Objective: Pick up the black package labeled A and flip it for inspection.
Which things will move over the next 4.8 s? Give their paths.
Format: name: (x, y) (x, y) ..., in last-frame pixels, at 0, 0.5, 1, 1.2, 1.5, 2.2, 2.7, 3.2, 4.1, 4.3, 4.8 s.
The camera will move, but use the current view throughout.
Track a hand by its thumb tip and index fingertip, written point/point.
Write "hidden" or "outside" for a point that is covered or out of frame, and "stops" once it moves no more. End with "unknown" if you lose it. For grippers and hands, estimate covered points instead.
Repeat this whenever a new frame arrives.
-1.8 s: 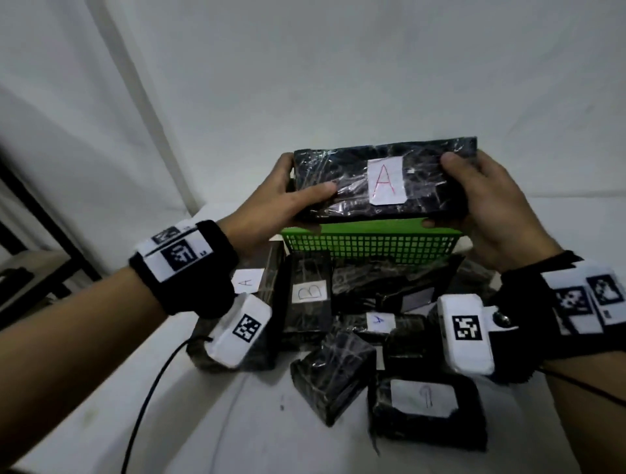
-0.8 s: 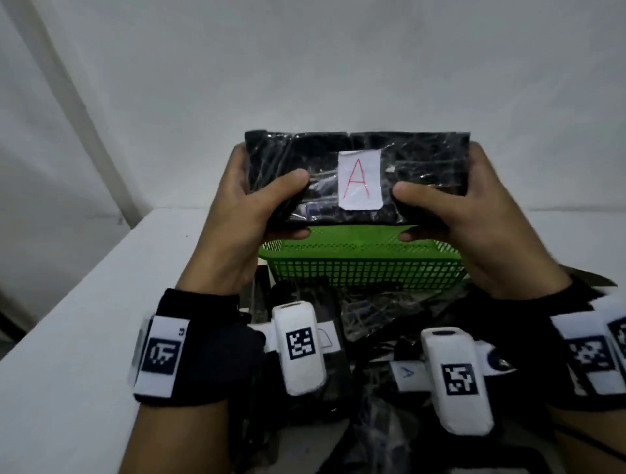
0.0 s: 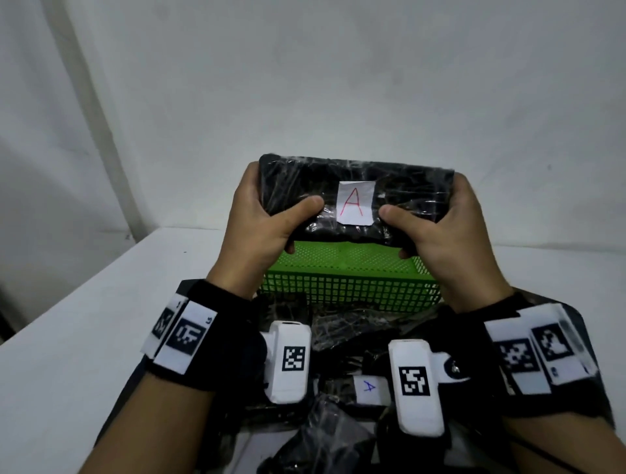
black wrapped package with red A label: (356, 200) (372, 217) (365, 203) (368, 198) (380, 194) (368, 193) (374, 197) (392, 187) (381, 232) (377, 234) (356, 219)
left hand: (320, 197)/(294, 172) (311, 175)/(314, 175) (325, 192)/(296, 187) (331, 184)/(300, 178) (309, 164)/(298, 172) (334, 194)/(288, 146) (333, 199)/(311, 188) (325, 183)/(295, 172) (305, 170)/(359, 204) (333, 196)/(375, 200) (353, 185)/(357, 194)
right hand: (381, 206)/(414, 182) (419, 169)/(416, 185) (401, 188)/(411, 186) (403, 180)/(423, 184) (417, 196)/(438, 143) (399, 190)/(426, 163) (413, 191)/(441, 175) (429, 177)/(466, 162) (421, 213)/(448, 152) (411, 212)/(432, 164) (371, 255)/(361, 173)

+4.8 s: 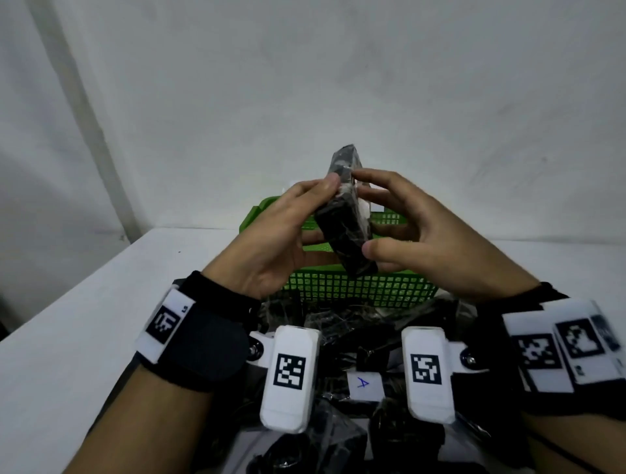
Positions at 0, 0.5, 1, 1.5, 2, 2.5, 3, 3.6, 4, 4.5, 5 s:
black wrapped package with red A label: (345, 213) (337, 187) (372, 183) (375, 179) (389, 170) (357, 205) (389, 198) (374, 166) (357, 191) (327, 167) (356, 187)
left hand: (340, 178)/(347, 188) (344, 183)/(330, 167) (366, 251)/(359, 171) (371, 240)/(361, 155) (353, 219)/(362, 156) (351, 166)/(349, 189) (384, 272)/(368, 218) (346, 240)/(343, 160) (326, 235)/(340, 168) (336, 213)/(308, 122) (306, 172)/(298, 136)
right hand: (360, 249)/(349, 167) (346, 234)/(341, 151) (367, 208)/(375, 170) (370, 204)/(363, 162) (417, 170)/(373, 160) (361, 227)/(350, 176) (378, 213)/(392, 164) (408, 148)/(367, 148) (386, 181)/(369, 168) (377, 171)/(369, 141) (399, 184)/(445, 139)

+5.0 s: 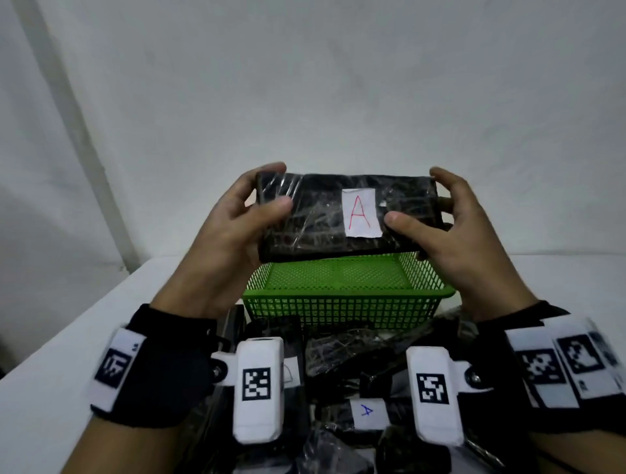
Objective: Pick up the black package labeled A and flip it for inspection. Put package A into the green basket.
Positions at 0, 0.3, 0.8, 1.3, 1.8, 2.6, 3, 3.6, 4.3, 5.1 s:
black wrapped package with red A label: (349, 216) (352, 225) (342, 214) (324, 215) (307, 202) (302, 258) (315, 263) stops
larger black wrapped package with black A label: (131, 425) (131, 425) (131, 425) (131, 425) (131, 425) (131, 425) (131, 425) (94, 432) outside (373, 176)
left hand: (300, 206)/(292, 171) (304, 225)/(296, 198) (288, 209)/(274, 179) (267, 203)/(255, 166) (269, 180)/(275, 192) (265, 213)/(272, 215) (228, 187)/(238, 195) (186, 366)/(165, 344) (96, 382)/(92, 318) (310, 187)/(285, 171)
right hand: (390, 211)/(431, 166) (385, 224)/(419, 182) (371, 230)/(414, 164) (356, 261)/(374, 176) (319, 226)/(322, 184) (317, 277)/(314, 253) (282, 218)/(286, 205) (204, 357)/(200, 316) (153, 316)/(169, 308) (426, 193)/(423, 172)

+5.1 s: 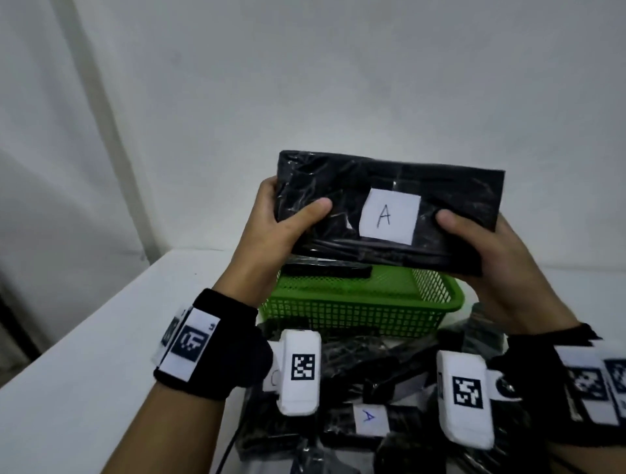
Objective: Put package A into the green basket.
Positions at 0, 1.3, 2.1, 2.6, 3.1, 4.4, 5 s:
larger black wrapped package with black A label: (387, 213) (349, 226) (379, 222) (389, 225) (392, 237) (382, 214) (377, 224)
left hand: (326, 204)/(302, 183) (298, 228)/(278, 201) (321, 216)/(303, 205) (312, 201)/(304, 196) (340, 239)/(325, 219) (333, 233)/(303, 206) (318, 229)/(302, 206)
right hand: (440, 216)/(438, 190) (380, 238)/(403, 207) (428, 221)/(432, 206) (508, 175)/(469, 173) (431, 240)/(471, 187) (437, 224)/(466, 184) (442, 219)/(454, 200)

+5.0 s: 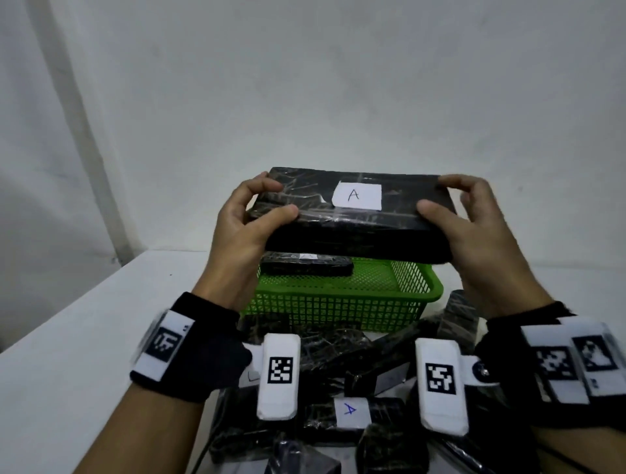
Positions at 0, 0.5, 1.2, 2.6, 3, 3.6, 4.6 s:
larger black wrapped package with black A label: (356, 213) (372, 225) (373, 217) (379, 215) (363, 211) (402, 199) (400, 215)
left hand: (296, 213)/(280, 190) (312, 218)/(315, 209) (282, 182)/(306, 203) (321, 168)/(360, 202) (351, 214)/(353, 217) (373, 240)/(368, 207) (351, 200)/(365, 202)
right hand: (419, 204)/(430, 185) (422, 218)/(443, 165) (427, 204)/(452, 161) (362, 238)/(393, 170) (388, 202)/(409, 149) (390, 206)/(412, 183) (405, 209)/(404, 166)

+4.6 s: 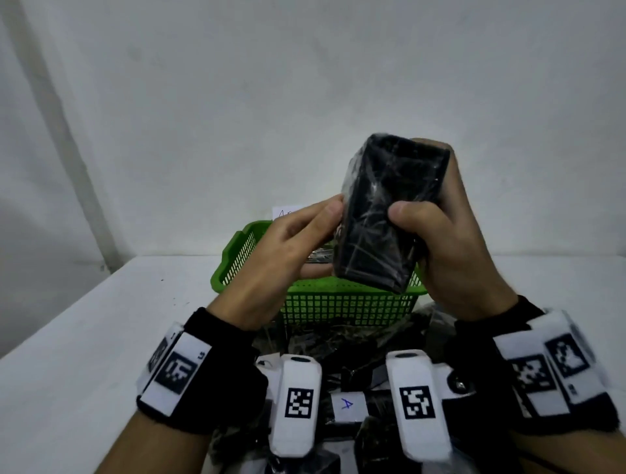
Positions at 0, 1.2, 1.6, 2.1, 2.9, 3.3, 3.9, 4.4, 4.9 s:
larger black wrapped package with black A label: (387, 211) (366, 183) (392, 179) (372, 201) (365, 176) (463, 185) (478, 232) (438, 256) (452, 253)
left hand: (339, 198)/(354, 200) (328, 235)/(330, 177) (316, 253)/(347, 175) (324, 228)/(338, 171) (297, 197)/(315, 177) (392, 173)/(370, 153) (450, 214)/(426, 209) (452, 208)/(439, 220) (435, 168)/(435, 189)
right hand: (391, 205)/(389, 163) (349, 222)/(374, 168) (473, 114)/(378, 144) (370, 221)/(390, 159) (420, 220)/(450, 139) (492, 226)/(528, 156) (498, 244)/(512, 208) (462, 265)/(473, 239) (449, 213)/(463, 207)

